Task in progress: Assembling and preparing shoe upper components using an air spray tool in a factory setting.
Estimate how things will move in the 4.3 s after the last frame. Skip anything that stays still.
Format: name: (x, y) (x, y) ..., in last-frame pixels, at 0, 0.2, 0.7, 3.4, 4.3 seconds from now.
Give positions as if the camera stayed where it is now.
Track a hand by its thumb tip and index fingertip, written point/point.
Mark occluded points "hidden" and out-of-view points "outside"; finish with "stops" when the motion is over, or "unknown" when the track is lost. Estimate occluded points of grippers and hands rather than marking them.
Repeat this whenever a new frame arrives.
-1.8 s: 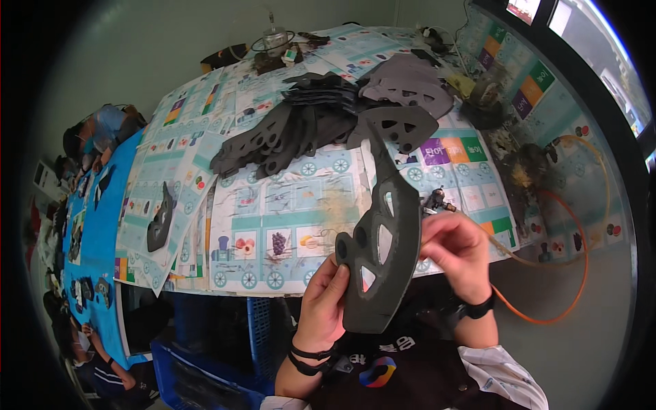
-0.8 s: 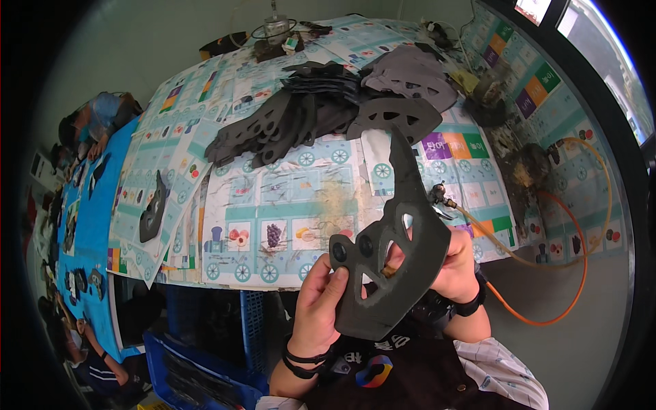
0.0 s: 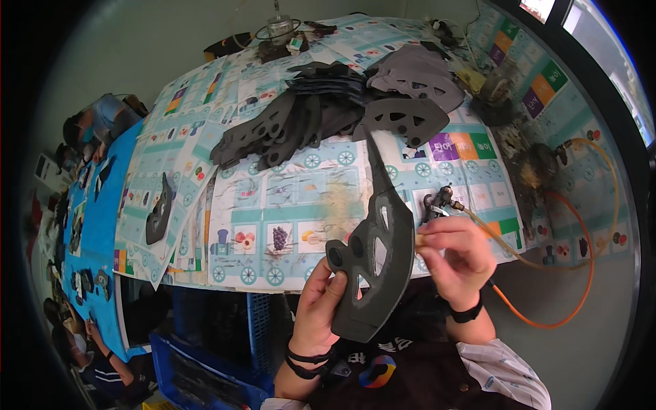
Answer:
dark gray shoe upper piece with cutouts: (379, 256) (378, 256) (390, 257) (106, 332) (109, 323)
left hand: (340, 273)/(348, 251) (339, 274)/(349, 253) (332, 274)/(340, 248) (102, 326)/(105, 324) (295, 125)/(280, 119)
right hand: (415, 250)/(426, 239) (476, 217)/(481, 204) (549, 212)/(550, 210) (486, 206)/(488, 199) (450, 258)/(461, 220)

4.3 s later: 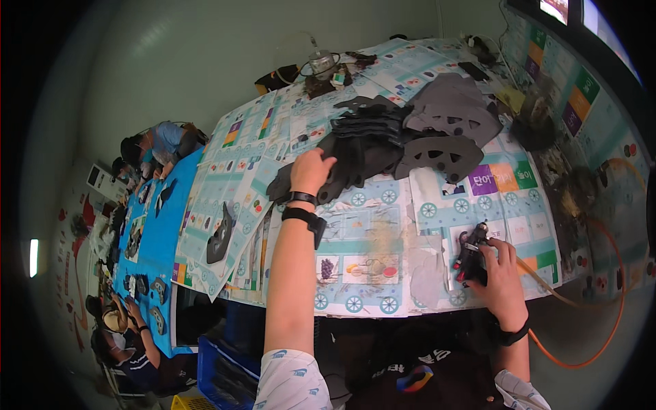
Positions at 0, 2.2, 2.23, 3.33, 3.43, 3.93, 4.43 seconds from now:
dark gray shoe upper piece with cutouts: hidden hidden hidden (385, 268) (394, 246) (400, 252) (400, 254)
right hand: (475, 284)/(485, 248) (365, 387)/(364, 386) (363, 383)/(362, 382) (403, 277)/(396, 265) (400, 270)/(399, 256) (486, 275)/(486, 239) (476, 288)/(456, 256)

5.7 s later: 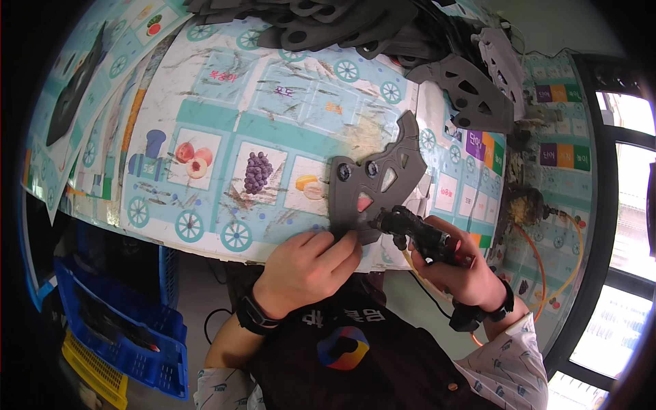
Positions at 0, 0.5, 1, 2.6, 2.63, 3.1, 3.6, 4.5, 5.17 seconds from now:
black air spray gun with hoses: (425, 236) (435, 226) (446, 216) (457, 196) (456, 198) (450, 190) (438, 206) (415, 215) (470, 220)
left hand: (340, 259)/(351, 248) (337, 257)/(350, 247) (337, 257)/(350, 246) (340, 255)/(349, 247) (340, 255)/(349, 247) (343, 257)/(349, 249) (343, 259)/(349, 250) (343, 259)/(352, 250) (327, 251)/(353, 241)
right hand: (425, 272)/(420, 249) (432, 261)/(424, 221) (441, 249)/(434, 212) (448, 232)/(442, 197) (448, 235)/(443, 199) (444, 229)/(436, 199) (430, 244)/(429, 197) (412, 246)/(408, 205) (460, 250)/(463, 204)

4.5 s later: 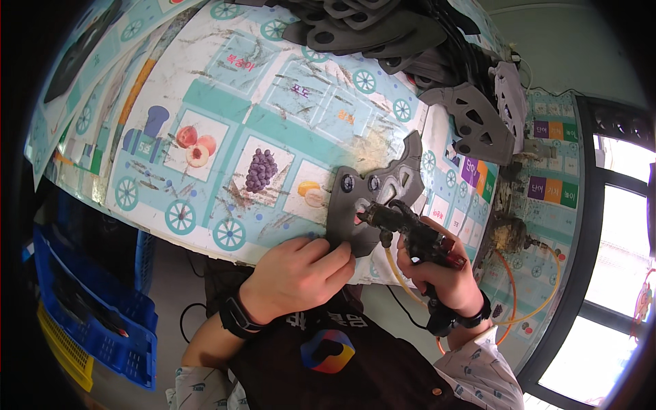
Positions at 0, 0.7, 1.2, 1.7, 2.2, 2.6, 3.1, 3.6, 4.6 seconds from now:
dark gray shoe upper piece with cutouts: (375, 195) (383, 203) (278, 278) (356, 286) (313, 227) (321, 228) (444, 296) (454, 303) (424, 306)
black air spray gun with hoses: (415, 234) (462, 243) (452, 217) (455, 242) stops
left hand: (334, 268)/(344, 260) (321, 259)/(350, 252) (153, 284)/(143, 297) (208, 297)/(198, 306) (217, 239)/(191, 207) (223, 208)/(223, 207) (318, 283)/(337, 268) (336, 296)/(351, 278) (310, 287)/(316, 264)
right hand: (404, 263)/(404, 222) (445, 270)/(454, 227) (440, 232)/(455, 210) (455, 256)/(471, 236) (484, 252)/(484, 251) (476, 250)/(476, 250) (400, 309)/(410, 299) (384, 318)/(395, 304) (430, 265)/(426, 257)

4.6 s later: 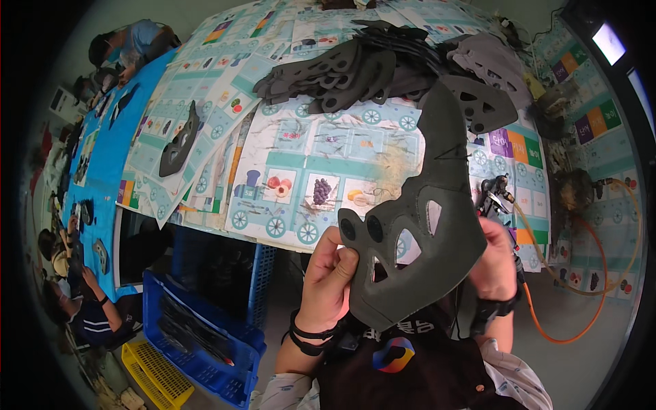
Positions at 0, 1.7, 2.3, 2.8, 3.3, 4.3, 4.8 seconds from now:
dark gray shoe upper piece with cutouts: (420, 241) (175, 154) (178, 115) (173, 135) stops
dark gray shoe upper piece with cutouts: hidden hidden hidden hidden (403, 95) (409, 193) (409, 192)
black air spray gun with hoses: (495, 203) (495, 203) (495, 203) (495, 203) (491, 198) (443, 209) (429, 211)
left hand: (352, 251)/(354, 236) (170, 196)/(168, 188) (185, 116)/(173, 114) (388, 71)/(368, 67) (365, 124)/(389, 103) (389, 240)/(394, 233) (383, 256)/(395, 243)
right hand: (469, 235)/(464, 229) (520, 206)/(519, 204) (525, 228)/(527, 225) (515, 233)/(518, 223) (490, 225)/(502, 190) (476, 251)/(452, 228) (452, 251)/(443, 235)

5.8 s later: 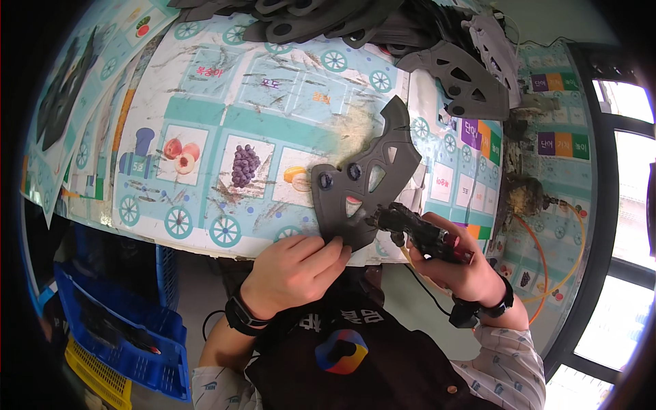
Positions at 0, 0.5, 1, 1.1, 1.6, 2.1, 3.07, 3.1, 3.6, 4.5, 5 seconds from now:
black air spray gun with hoses: (422, 233) (430, 221) (439, 206) (442, 203) (450, 187) (447, 176) (439, 190) (439, 189) (430, 203) (416, 212) (412, 240)
right hand: (419, 267)/(413, 244) (426, 256)/(419, 231) (430, 238)/(425, 210) (432, 235)/(428, 206) (439, 218)/(436, 194) (439, 209)/(434, 187) (429, 221)/(425, 192) (428, 221)/(424, 190) (418, 234)/(412, 203) (408, 252)/(397, 208) (408, 269)/(401, 249)

